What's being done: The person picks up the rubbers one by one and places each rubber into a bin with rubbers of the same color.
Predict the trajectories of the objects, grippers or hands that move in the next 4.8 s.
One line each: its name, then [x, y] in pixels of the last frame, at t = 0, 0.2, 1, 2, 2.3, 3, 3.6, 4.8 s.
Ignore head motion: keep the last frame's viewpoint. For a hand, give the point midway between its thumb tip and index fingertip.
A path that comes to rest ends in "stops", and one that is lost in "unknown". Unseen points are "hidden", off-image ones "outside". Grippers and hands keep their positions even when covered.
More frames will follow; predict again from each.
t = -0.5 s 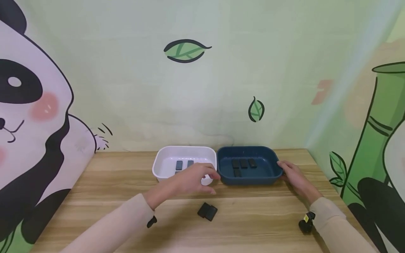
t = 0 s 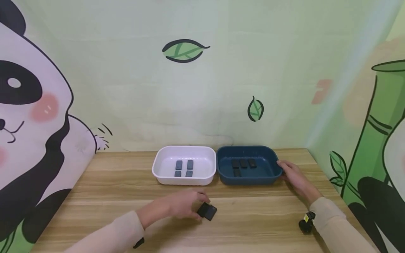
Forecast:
black rectangular rubber: [204, 209] [203, 209] [203, 209] [212, 198] [224, 186] [245, 166] [247, 170] [246, 172]
left hand: [203, 204] [203, 205] [201, 203] [210, 193] [221, 183] [239, 162] [240, 165] [241, 167]

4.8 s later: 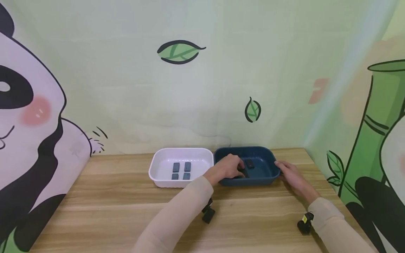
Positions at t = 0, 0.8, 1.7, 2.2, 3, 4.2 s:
black rectangular rubber: [208, 216] [208, 216] [209, 215] [209, 215] [209, 215] [240, 182]
left hand: [239, 168] [220, 174] [207, 208] [208, 209] [207, 209] [235, 179]

